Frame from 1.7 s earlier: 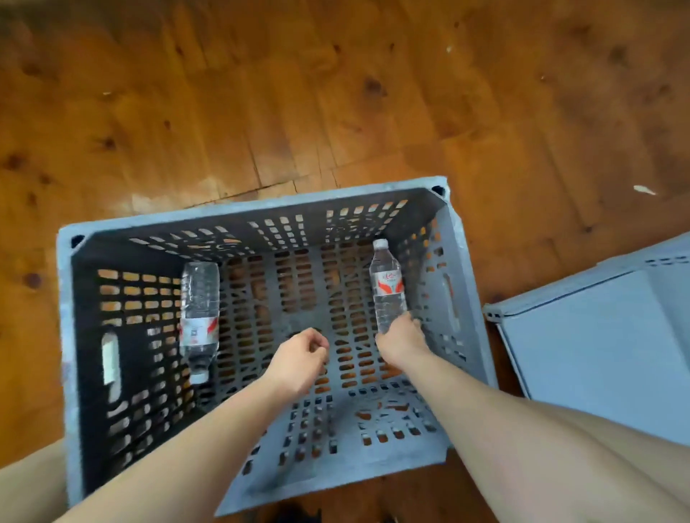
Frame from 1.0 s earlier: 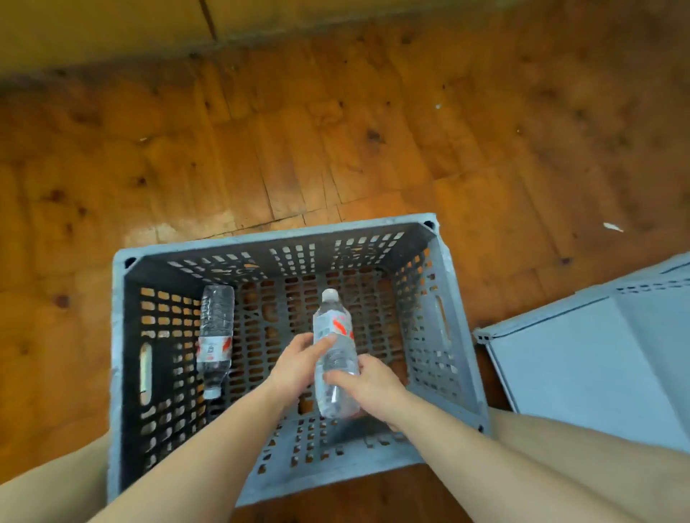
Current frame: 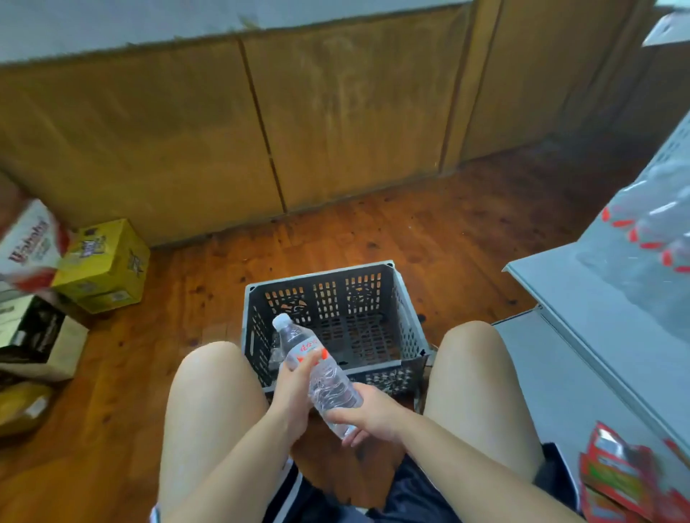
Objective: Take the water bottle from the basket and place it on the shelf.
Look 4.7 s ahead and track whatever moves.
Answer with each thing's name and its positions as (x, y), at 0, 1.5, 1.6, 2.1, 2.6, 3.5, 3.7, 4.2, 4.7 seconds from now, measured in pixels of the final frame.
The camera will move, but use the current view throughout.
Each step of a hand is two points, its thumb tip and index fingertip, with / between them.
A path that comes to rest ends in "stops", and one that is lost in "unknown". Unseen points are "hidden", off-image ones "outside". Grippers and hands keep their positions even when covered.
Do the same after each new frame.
water bottle with red and white label: (318, 377) outside outside outside outside outside outside outside hidden
left hand: (323, 352)/(319, 354) outside outside outside outside outside (672, 516)/outside (570, 465)/(582, 468) (411, 375)/(419, 377)
right hand: (322, 418)/(329, 401) outside outside outside outside outside outside (607, 501)/(586, 472) (457, 377)/(440, 377)

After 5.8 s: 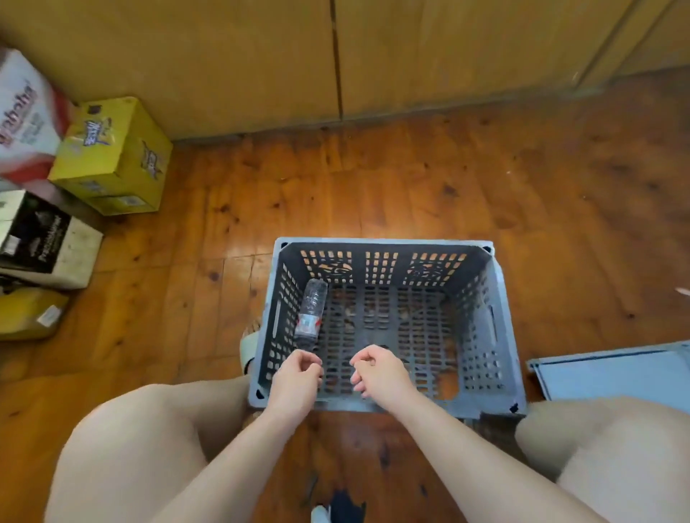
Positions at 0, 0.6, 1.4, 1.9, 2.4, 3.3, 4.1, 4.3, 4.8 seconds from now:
water bottle with red and white label: (312, 311) (304, 313) (374, 338) (387, 446) outside outside hidden hidden hidden
left hand: (312, 369)/(321, 366) (316, 353)/(292, 349) (348, 333)/(355, 331) (356, 427)/(349, 389) outside/(391, 508) outside unknown
right hand: (364, 364)/(352, 367) (318, 307)/(301, 289) (392, 364)/(408, 355) (392, 451)/(381, 442) outside/(403, 516) outside unknown

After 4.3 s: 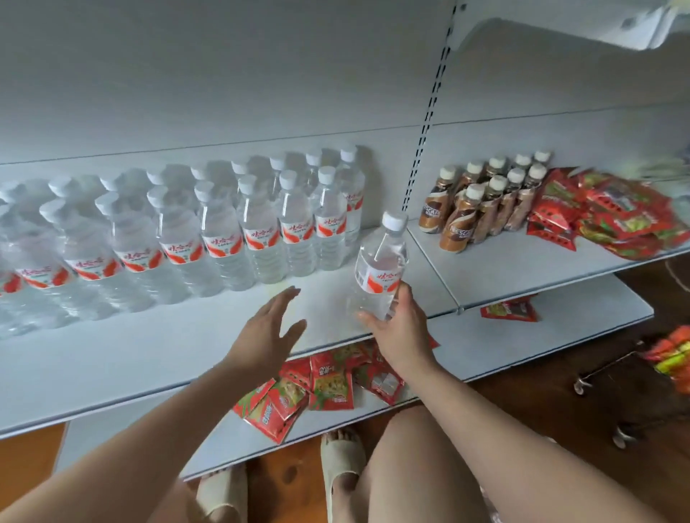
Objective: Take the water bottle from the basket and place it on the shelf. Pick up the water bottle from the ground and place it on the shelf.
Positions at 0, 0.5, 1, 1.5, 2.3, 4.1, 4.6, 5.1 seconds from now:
water bottle with red and white label: (381, 270) (360, 210) (362, 219) stops
left hand: (304, 320)/(297, 288) (263, 326)/(262, 300) (239, 354)/(238, 333) outside/(249, 522) outside outside outside outside
right hand: (356, 316)/(380, 290) (350, 251)/(370, 231) (310, 320)/(313, 310) (278, 496)/(270, 500) outside unknown

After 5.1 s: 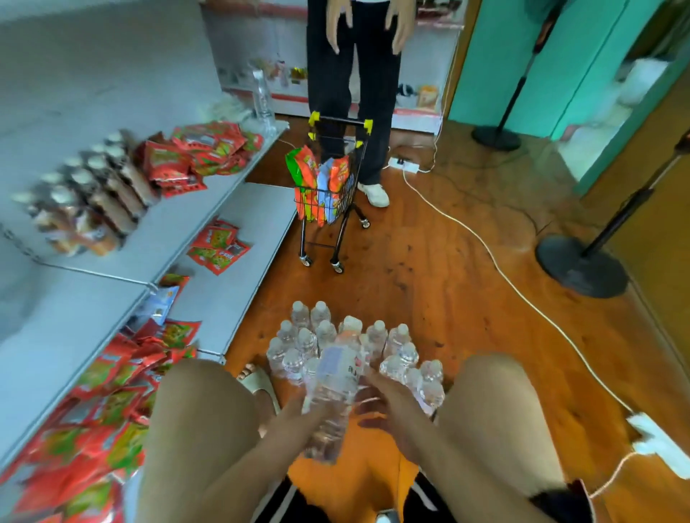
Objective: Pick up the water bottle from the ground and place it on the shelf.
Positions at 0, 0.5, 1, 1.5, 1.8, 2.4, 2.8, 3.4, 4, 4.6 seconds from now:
water bottle with heart logo label: (334, 388) (257, 436) outside hidden hidden hidden hidden hidden hidden hidden
left hand: (347, 400)/(330, 395) (282, 440)/(288, 429) outside outside unknown
right hand: (360, 368)/(352, 387) (279, 389)/(269, 406) outside outside unknown

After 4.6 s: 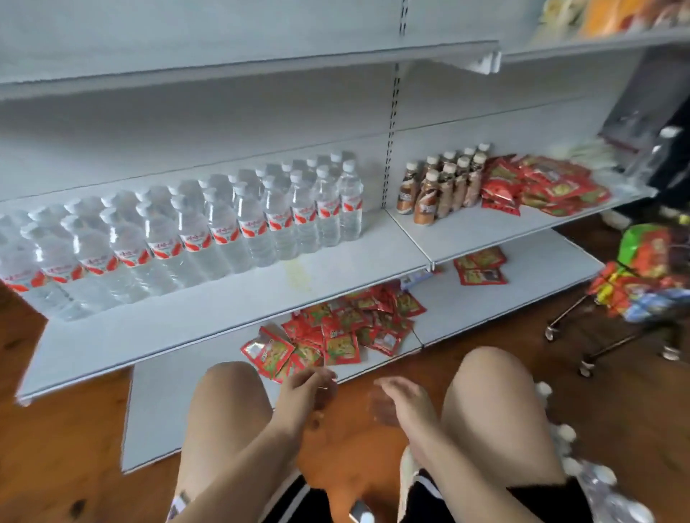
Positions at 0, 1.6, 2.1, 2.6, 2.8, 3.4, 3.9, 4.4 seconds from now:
water bottle with heart logo label: hidden (589, 517) (605, 514) (625, 511) outside (514, 460) (376, 419) (179, 409)
left hand: (331, 380)/(334, 385) (566, 506)/(560, 516) unknown
right hand: (381, 384)/(373, 387) outside unknown

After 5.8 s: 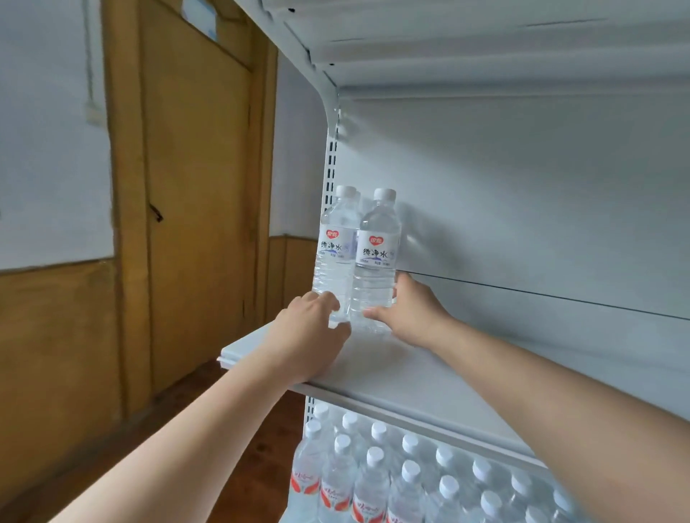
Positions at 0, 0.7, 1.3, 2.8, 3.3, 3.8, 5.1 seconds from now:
left hand: (348, 319)/(339, 303) (341, 357)/(359, 344) outside unknown
right hand: (361, 312)/(379, 284) (417, 403)/(414, 362) unknown

